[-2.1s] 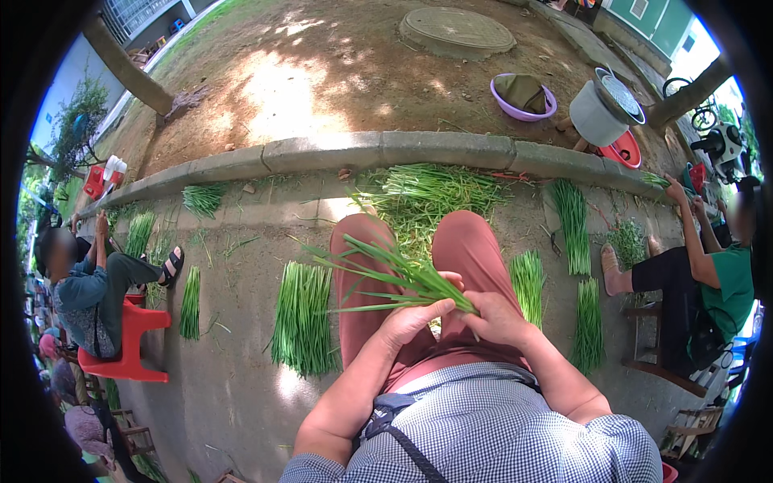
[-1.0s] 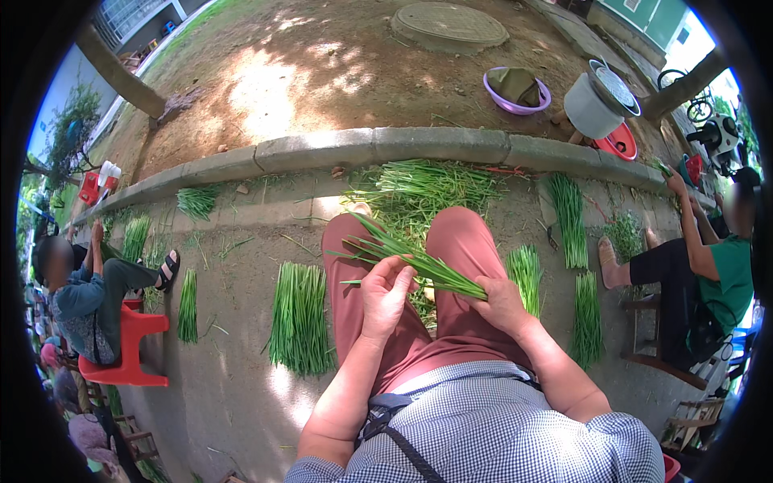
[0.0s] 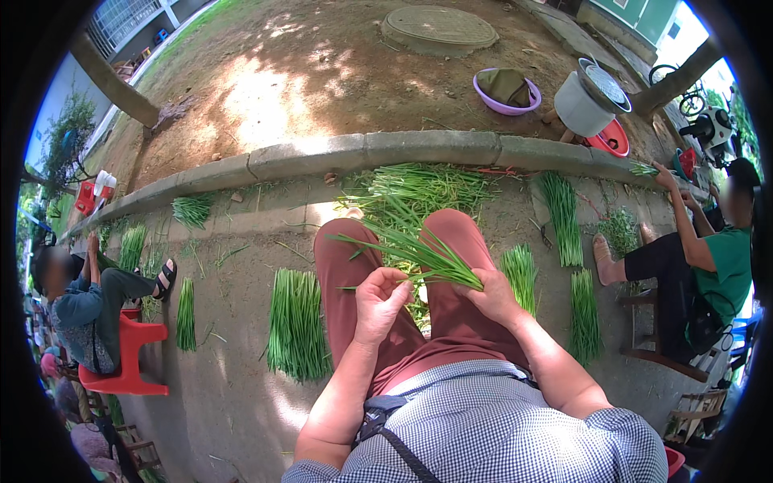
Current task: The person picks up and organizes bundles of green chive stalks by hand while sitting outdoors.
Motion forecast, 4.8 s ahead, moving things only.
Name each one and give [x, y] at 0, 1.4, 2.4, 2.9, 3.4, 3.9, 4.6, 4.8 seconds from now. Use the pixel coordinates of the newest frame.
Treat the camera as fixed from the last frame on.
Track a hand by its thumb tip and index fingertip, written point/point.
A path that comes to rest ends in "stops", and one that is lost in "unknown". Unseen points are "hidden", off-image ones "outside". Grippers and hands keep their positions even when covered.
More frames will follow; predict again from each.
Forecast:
bunch of trimmed green chives: [432, 260] [416, 261] [436, 252] [544, 258] [549, 264] [528, 280] stops
left hand: [408, 281]/[405, 277] [404, 271]/[398, 255] [386, 271]/[389, 275] [423, 297]/[420, 294] [424, 312]/[416, 307] [421, 316]/[415, 308] stops
right hand: [458, 287]/[465, 283] [457, 291]/[470, 290] [462, 284]/[468, 284] [540, 280]/[545, 289] [539, 295]/[544, 297] [527, 319]/[531, 318] [527, 317]/[531, 308] [515, 325]/[519, 321]

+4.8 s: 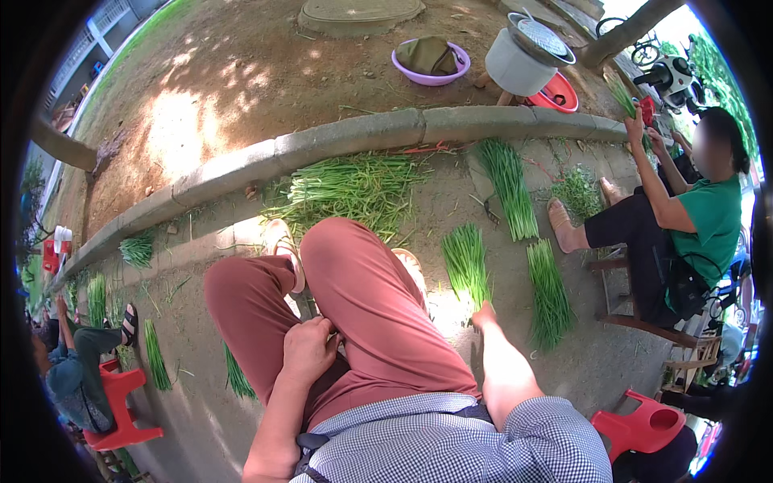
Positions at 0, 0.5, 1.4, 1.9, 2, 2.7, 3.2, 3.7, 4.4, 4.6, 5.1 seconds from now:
bunch of untrimmed chives with wilted leaves: hidden hidden hidden hidden hidden hidden hidden hidden hidden [345, 194] [344, 165]
left hand: [338, 339]/[330, 333] [343, 338]/[334, 334] [353, 340]/[345, 334] [323, 278]/[318, 268] [316, 247]/[313, 238] [324, 243]/[322, 230] [329, 248]/[333, 242] [350, 265]/[354, 261] [336, 273]/[336, 269] [334, 277]/[334, 273] [340, 270]/[339, 261]
right hand: [475, 312]/[480, 307] [461, 322]/[465, 324] [482, 321]/[487, 318] [469, 323]/[486, 304] [470, 322]/[483, 304] [476, 310]/[482, 300] [474, 282]/[477, 282] [414, 145]/[415, 145] [340, 201]/[339, 187] [347, 203]/[343, 195] [350, 163]/[346, 155]

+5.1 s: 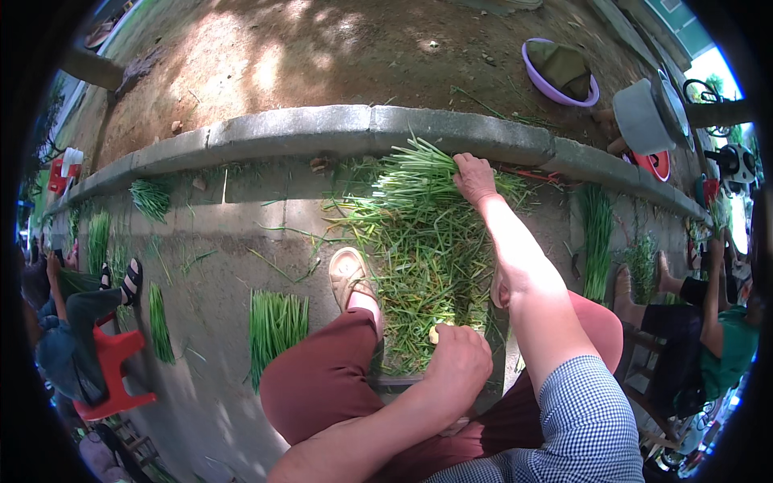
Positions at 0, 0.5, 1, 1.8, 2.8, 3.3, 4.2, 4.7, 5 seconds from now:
bunch of untrimmed chives with wilted leaves: [449, 173] [442, 249] [443, 236] [525, 163] [487, 246] [553, 223] [548, 208] [560, 194] [556, 188]
left hand: [466, 357]/[466, 344] [469, 361]/[469, 347] [472, 360]/[471, 347] [481, 321]/[473, 304] [527, 239]/[518, 209] [553, 193]/[538, 167] [487, 205]/[490, 203] [220, 172]/[242, 172] [420, 328]/[411, 328]
right hand: [458, 172]/[457, 162] [433, 270]/[440, 237] [443, 235]/[437, 227] [506, 143]/[504, 140] [527, 232]/[519, 185] [592, 151]/[578, 156] [590, 128]/[580, 136] [619, 129]/[613, 135] [625, 129]/[618, 134]

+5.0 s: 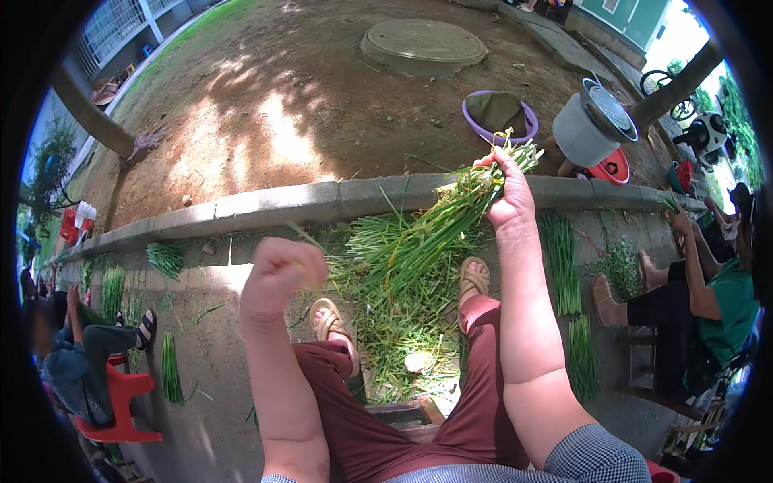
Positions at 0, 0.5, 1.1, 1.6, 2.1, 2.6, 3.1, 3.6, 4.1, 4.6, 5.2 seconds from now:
bunch of untrimmed chives with wilted leaves: [452, 211] [447, 211] [447, 209] [441, 214] [452, 216] [465, 209] [462, 208] [464, 204] [438, 197] [436, 203] [458, 209]
left hand: [312, 273]/[315, 282] [398, 255]/[401, 236] [403, 239]/[401, 239] [383, 231]/[381, 231] [266, 229]/[272, 224] [356, 305]/[353, 297] [425, 288]/[417, 286] [414, 265]/[411, 259] [408, 209]/[399, 193] [386, 197]/[389, 197] [320, 185]/[322, 190]
right hand: [498, 147]/[494, 154] [483, 148]/[480, 154] [471, 150]/[468, 157] [477, 149]/[471, 158] [500, 149]/[499, 157] [515, 148]/[511, 158] [509, 147]/[506, 156] [496, 144]/[491, 152] [447, 150]/[436, 157] [442, 154]/[440, 155] [462, 156]/[466, 160]

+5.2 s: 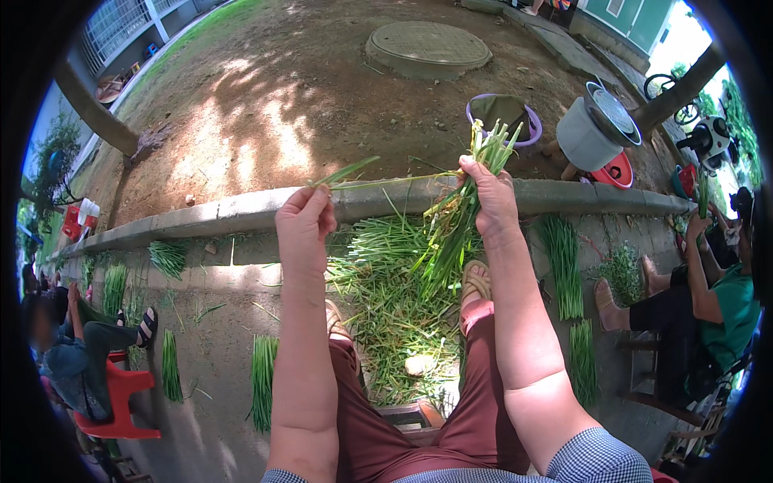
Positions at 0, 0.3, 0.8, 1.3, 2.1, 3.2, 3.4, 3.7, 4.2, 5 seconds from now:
bunch of untrimmed chives with wilted leaves: [460, 211] [465, 212] [463, 210] [445, 214] [434, 218] [454, 216] [444, 221] [432, 230] [440, 222] [452, 218]
left hand: [322, 186]/[325, 191] [262, 189]/[265, 196] [324, 210]/[321, 211] [396, 220]/[395, 218] [408, 222]/[406, 223] [386, 276]/[396, 259] [390, 232]/[393, 222] [416, 233]/[414, 224] [371, 212]/[374, 214] [380, 282]/[383, 271]
right hand: [465, 159]/[469, 162] [482, 155]/[486, 157] [473, 157]/[475, 160] [444, 165]/[444, 167] [436, 168]/[432, 170] [467, 160]/[462, 161] [449, 165]/[443, 167] [433, 173]/[425, 175] [444, 167]/[436, 170] [452, 165]/[449, 165]

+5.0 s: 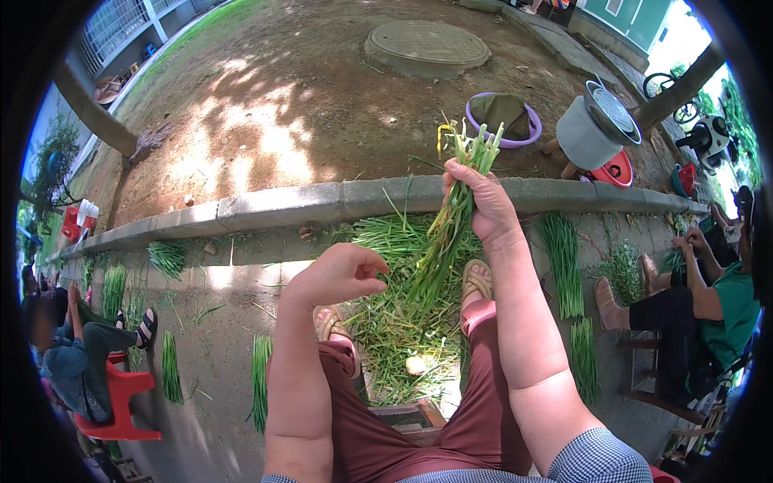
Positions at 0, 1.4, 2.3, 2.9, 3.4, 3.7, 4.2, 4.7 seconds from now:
bunch of untrimmed chives with wilted leaves: [453, 217] [420, 232] [454, 223] [438, 234] [431, 235] [435, 229] [434, 229] [418, 234]
left hand: [381, 282]/[384, 271] [334, 192]/[340, 193] [293, 204]/[291, 211] [360, 205]/[348, 182] [308, 192]/[321, 190] [280, 196]/[293, 189] [369, 243]/[376, 233] [351, 196]/[359, 198]
right hand: [453, 164]/[450, 164] [396, 204]/[399, 206] [453, 167]/[448, 170] [416, 206]/[412, 209] [413, 212]/[411, 213] [422, 184]/[416, 189] [420, 181]/[417, 184] [395, 201]/[396, 203]

